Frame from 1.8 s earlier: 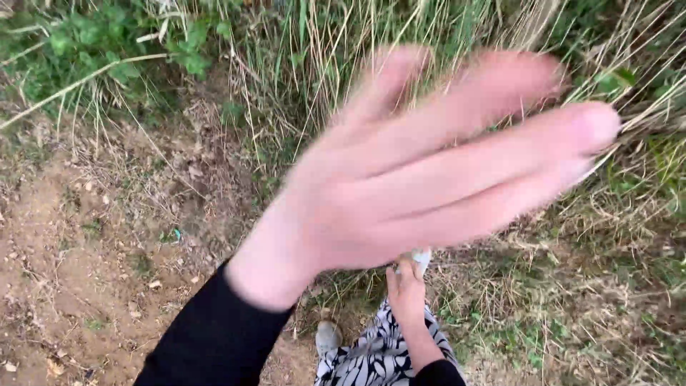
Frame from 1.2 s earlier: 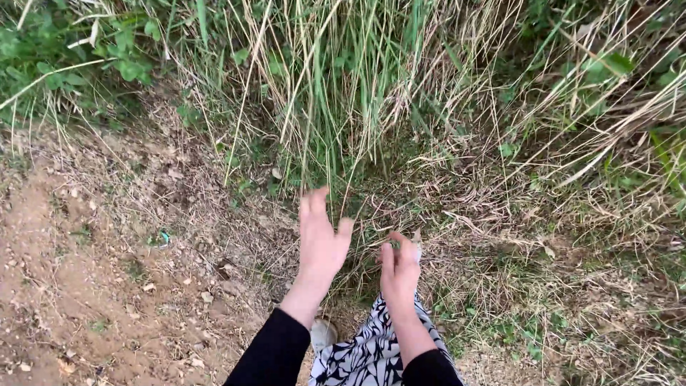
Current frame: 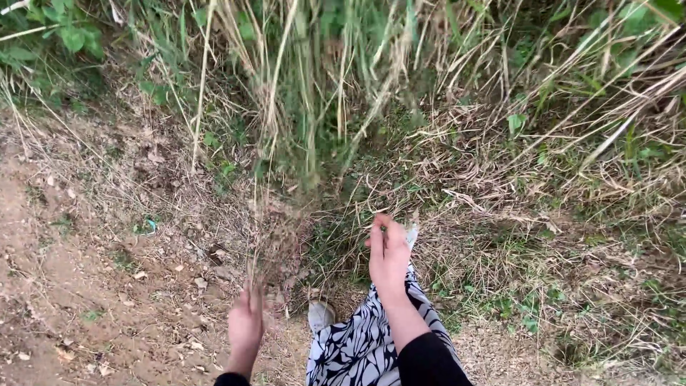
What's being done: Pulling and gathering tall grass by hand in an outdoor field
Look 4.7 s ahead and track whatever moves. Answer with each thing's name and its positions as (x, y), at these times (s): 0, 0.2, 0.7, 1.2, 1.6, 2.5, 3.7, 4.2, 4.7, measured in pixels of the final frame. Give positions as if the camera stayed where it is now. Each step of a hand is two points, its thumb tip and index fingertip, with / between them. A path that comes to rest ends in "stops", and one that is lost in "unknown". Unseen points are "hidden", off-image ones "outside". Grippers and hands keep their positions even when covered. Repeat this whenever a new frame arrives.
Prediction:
wisp of thin grass stalks: (268, 220) (249, 296) hidden hidden hidden hidden hidden hidden hidden
left hand: (254, 288)/(261, 303) (246, 334)/(247, 346) (367, 132)/(375, 86) (320, 103)/(295, 73) (319, 103)/(318, 83) (321, 165)/(317, 167) (272, 133)/(286, 117) (257, 132)/(281, 102) (258, 137)/(279, 103)
right hand: (374, 228)/(377, 218) (370, 232)/(372, 220) (373, 225)/(375, 214) (377, 221)/(379, 209) (375, 220)/(377, 209) (376, 220)/(376, 210) (381, 149)/(377, 142) (379, 136)/(354, 115) (355, 133)/(358, 139)

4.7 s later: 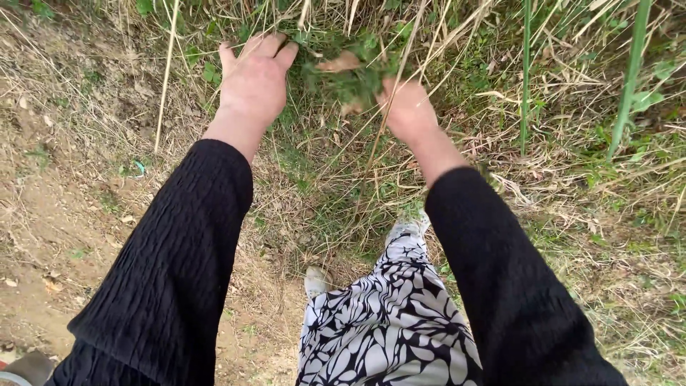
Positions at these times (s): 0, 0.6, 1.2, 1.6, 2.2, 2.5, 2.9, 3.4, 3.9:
handful of leafy weeds: (352, 80) (391, 170) hidden hidden hidden hidden hidden hidden hidden
tuft of brownish grass: hidden hidden hidden hidden (435, 112) (461, 208) hidden hidden hidden
left hand: (264, 85)/(295, 41) (262, 99)/(287, 53) (274, 100)/(280, 56) (285, 104)/(284, 60) (286, 106)/(288, 72) (285, 109)/(285, 72) (290, 117)/(289, 80) (292, 126)/(294, 92) (301, 131)/(299, 94)
right hand: (384, 93)/(386, 101) (423, 177)/(420, 165) (389, 121)/(387, 141) (416, 180)/(422, 163) (443, 140)/(450, 152) (481, 225)/(481, 232) (432, 120)/(428, 136) (480, 102)/(552, 46) (498, 67)/(487, 85)

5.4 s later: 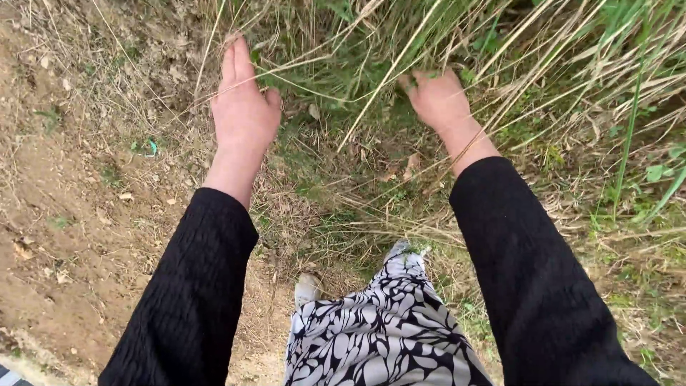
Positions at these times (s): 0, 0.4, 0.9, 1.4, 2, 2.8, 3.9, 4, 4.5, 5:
handful of green grass: (370, 86) (435, 200) hidden hidden hidden hidden hidden hidden hidden hidden
left hand: (273, 92)/(235, 37) (284, 105)/(254, 52) (302, 121)/(294, 97) (356, 117)/(401, 89) (300, 107)/(329, 94) (292, 77)/(265, 44) (267, 146)/(261, 113) (265, 148)/(258, 114) (261, 227)/(260, 232) (287, 243)/(289, 239)
right hand: (414, 92)/(402, 75) (434, 232)/(444, 245) (401, 103)/(394, 74) (421, 209)/(419, 208) (364, 119)/(375, 72) (412, 241)/(413, 215) (370, 240)/(377, 252) (369, 223)/(377, 212) (328, 188)/(337, 201) (344, 145)/(345, 159)

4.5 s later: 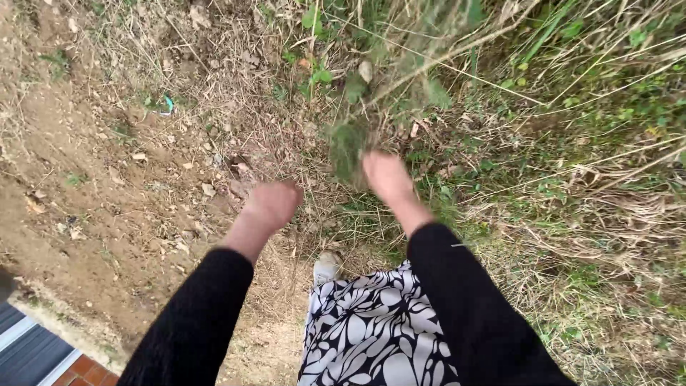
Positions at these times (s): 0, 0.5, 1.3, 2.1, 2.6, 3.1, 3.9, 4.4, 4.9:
bundle of green and dry grass: (375, 209) (375, 209) (375, 209) (375, 209) (375, 209) (375, 209) (525, 298) (644, 329) (606, 321)
left hand: (287, 205)/(285, 209) (314, 223)/(316, 219) (325, 241)/(329, 229) (310, 283)/(315, 270) (340, 272)/(346, 262) (322, 197)/(304, 195) outside/(572, 376) outside outside
right hand: (363, 166)/(371, 180) (394, 117)/(394, 134) (514, 261)/(517, 261) (476, 244)/(488, 241) (490, 197)/(501, 210) (437, 214)/(472, 204) (512, 377)/(526, 362) outside (597, 371)/(593, 356)

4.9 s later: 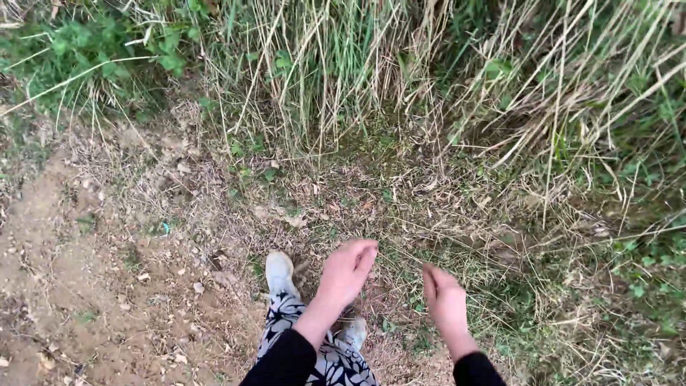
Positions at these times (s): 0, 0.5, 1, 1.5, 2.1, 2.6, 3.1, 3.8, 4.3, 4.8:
left hand: (375, 251)/(377, 244) (407, 86)/(416, 80) outside outside outside outside outside outside outside outside
right hand: (426, 276)/(424, 270) (400, 138)/(399, 132) (400, 75)/(406, 54) (380, 62)/(378, 39) (389, 174)/(391, 177) (350, 76)/(350, 48) (370, 99)/(363, 116) (383, 37)/(455, 14) (431, 1)/(422, 9) (423, 111)/(421, 117)

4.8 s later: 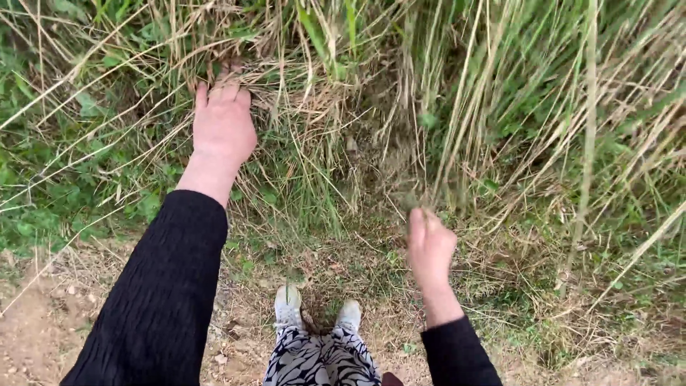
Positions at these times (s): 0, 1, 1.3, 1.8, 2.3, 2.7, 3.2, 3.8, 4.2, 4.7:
long dry grass stalks: hidden (633, 107) (433, 124) (274, 201) hidden hidden hidden hidden hidden hidden
tuft of green and dry grass: hidden hidden hidden hidden hidden hidden hidden (332, 132) (330, 122) (448, 231)
left hand: (239, 126)/(247, 94) outside outside/(453, 22) (225, 274)/(231, 287) unknown
right hand: (417, 213)/(416, 217) (386, 298)/(387, 293) (390, 304)/(388, 309) (388, 265)/(385, 263) (408, 79)/(434, 90) (370, 124)/(357, 134) (423, 302)/(425, 311) (340, 130)/(310, 80) (344, 112)/(345, 115) (441, 273)/(443, 254)

